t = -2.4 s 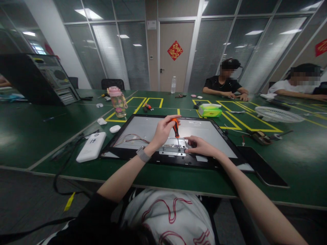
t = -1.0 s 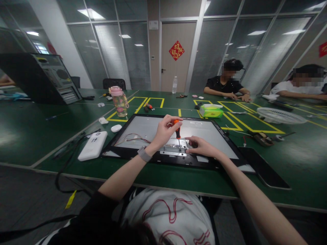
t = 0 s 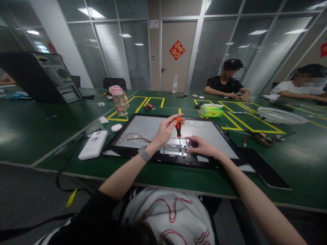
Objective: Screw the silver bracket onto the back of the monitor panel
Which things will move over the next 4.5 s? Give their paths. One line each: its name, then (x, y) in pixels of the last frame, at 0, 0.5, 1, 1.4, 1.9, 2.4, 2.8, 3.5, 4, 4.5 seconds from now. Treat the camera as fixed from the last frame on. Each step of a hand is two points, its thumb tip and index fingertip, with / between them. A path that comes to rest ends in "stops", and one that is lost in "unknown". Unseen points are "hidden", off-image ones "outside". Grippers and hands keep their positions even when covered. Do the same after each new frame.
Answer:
left hand: (178, 120)/(184, 115) (177, 120)/(185, 117) (181, 122)/(184, 119) (183, 124)/(184, 119) (181, 123)/(183, 118) (181, 122)/(184, 118) (181, 122)/(184, 117) (179, 121)/(185, 116) (182, 123)/(185, 119) (180, 121)/(183, 116)

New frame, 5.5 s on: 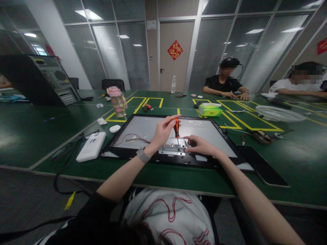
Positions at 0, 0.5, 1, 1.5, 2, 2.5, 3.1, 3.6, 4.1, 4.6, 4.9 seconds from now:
orange and black screwdriver: (177, 133) (176, 134) (178, 133) (165, 127) (162, 131) stops
left hand: (176, 120)/(182, 117) (176, 120)/(181, 117) (179, 123)/(182, 114) (166, 117)/(163, 109) (167, 123)/(164, 115) (164, 120)/(165, 119) (164, 120)/(165, 116) (161, 118)/(162, 117) (158, 116)/(163, 112) (158, 117)/(163, 115) (161, 118)/(163, 115)

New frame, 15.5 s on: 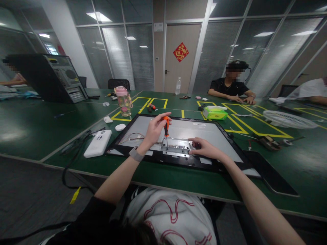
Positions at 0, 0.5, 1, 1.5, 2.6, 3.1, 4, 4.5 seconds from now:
orange and black screwdriver: (167, 132) (168, 133) (168, 132) (167, 133) (177, 135) (179, 136) (184, 135) (186, 132)
left hand: (168, 119)/(172, 114) (169, 120)/(173, 117) (170, 122)/(173, 117) (168, 122)/(173, 117) (177, 128)/(174, 120) (180, 130)/(178, 122) (188, 128)/(187, 120) (191, 123)/(191, 115)

